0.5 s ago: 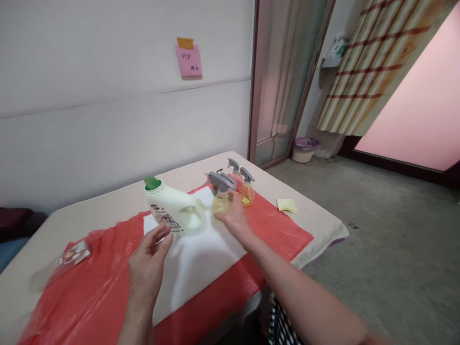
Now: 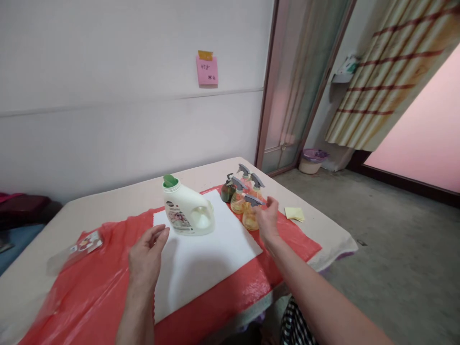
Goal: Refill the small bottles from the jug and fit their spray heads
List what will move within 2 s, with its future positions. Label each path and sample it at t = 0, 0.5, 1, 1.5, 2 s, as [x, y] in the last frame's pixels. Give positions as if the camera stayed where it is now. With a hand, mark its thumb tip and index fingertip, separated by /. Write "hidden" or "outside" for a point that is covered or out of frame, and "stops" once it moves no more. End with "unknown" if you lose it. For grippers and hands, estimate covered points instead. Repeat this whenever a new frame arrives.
yellow spray bottle with grey head: [240, 210] [252, 216] stops
white jug with green spout: [186, 209] [186, 209] [177, 219] [181, 218] [179, 216]
left hand: [169, 227]/[165, 225] [163, 230]/[162, 229] [186, 233]/[178, 235] [194, 235]/[191, 230] [196, 235]/[192, 227]

